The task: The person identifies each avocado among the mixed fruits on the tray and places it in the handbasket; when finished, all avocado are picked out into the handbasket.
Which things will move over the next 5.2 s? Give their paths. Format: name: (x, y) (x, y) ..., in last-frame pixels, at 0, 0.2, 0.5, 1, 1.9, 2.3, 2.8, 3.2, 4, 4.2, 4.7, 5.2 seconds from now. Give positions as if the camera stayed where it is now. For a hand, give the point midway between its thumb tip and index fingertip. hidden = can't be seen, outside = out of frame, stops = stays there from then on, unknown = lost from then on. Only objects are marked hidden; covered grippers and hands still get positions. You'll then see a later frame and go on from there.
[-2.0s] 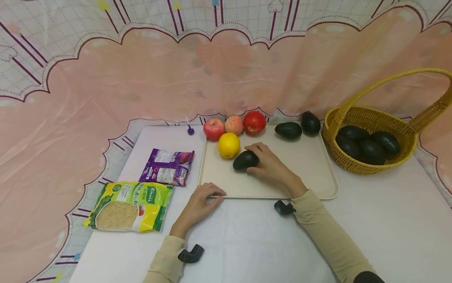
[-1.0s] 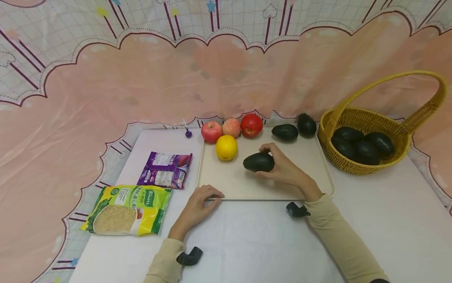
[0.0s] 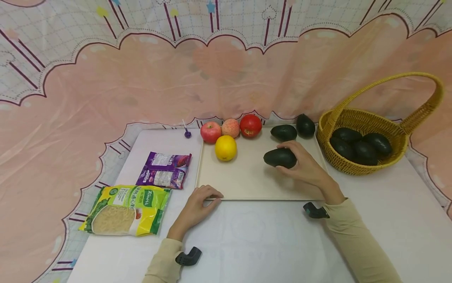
dark green avocado: (280, 158) (286, 156) (300, 155) (319, 155) (345, 147) (350, 141) (354, 130) (361, 119) (365, 122) (364, 122) (359, 123) (356, 126)
right hand: (273, 159) (279, 157) (292, 154) (312, 154) (337, 146) (343, 140) (348, 126) (354, 114) (360, 116) (360, 118) (358, 119) (354, 122)

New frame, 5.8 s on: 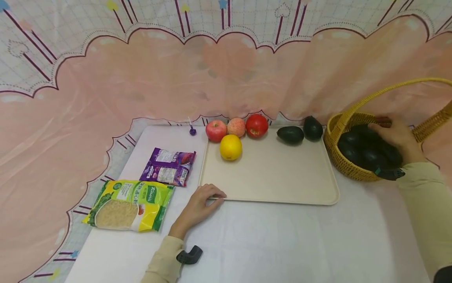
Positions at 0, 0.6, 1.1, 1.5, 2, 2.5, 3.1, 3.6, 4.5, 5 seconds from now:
dark green avocado: (290, 135) (290, 135) (290, 135) (290, 135) (290, 135) (290, 135) (288, 136) (291, 137) (303, 140) (316, 141)
right hand: (366, 121) (360, 123) (348, 133) (322, 137) (303, 134) (288, 131) (283, 135) (286, 135) (298, 138) (312, 139)

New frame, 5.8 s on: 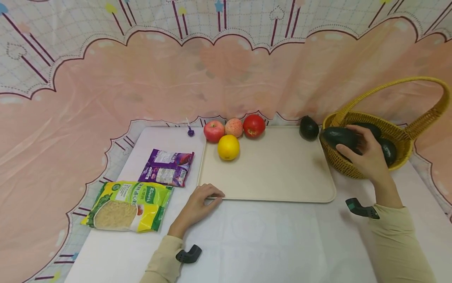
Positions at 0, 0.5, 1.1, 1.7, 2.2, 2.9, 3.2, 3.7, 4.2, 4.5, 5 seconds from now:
dark green avocado: (340, 139) (356, 134) (360, 128) (354, 122) (350, 119) (345, 121) (344, 121) (344, 122) (340, 123) stops
right hand: (338, 138) (353, 133) (355, 124) (346, 119) (342, 118) (338, 119) (337, 120) (339, 120) (345, 117) (346, 120) (344, 124)

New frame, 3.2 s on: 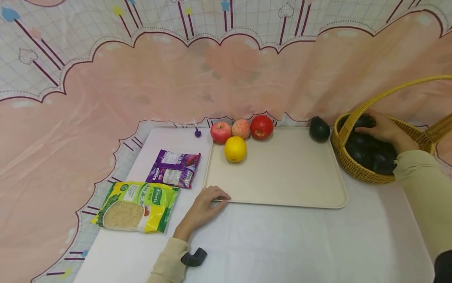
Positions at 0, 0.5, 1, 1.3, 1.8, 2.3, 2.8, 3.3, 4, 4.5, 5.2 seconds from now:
right hand: (350, 121) (352, 121) (359, 118) (359, 121) (358, 125) (355, 129) (341, 135) (318, 136) (307, 130) (305, 125) (301, 128)

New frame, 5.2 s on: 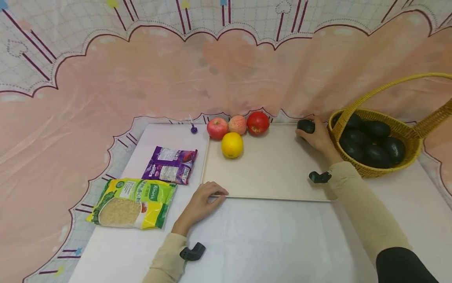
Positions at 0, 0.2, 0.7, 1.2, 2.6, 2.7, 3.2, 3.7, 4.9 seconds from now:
dark green avocado: (307, 127) (306, 127) (308, 131) (322, 138) (357, 130) (357, 130) (354, 125) (351, 127) (350, 126)
right hand: (297, 124) (296, 124) (299, 127) (313, 134) (358, 127) (360, 126) (353, 118) (342, 114) (338, 121)

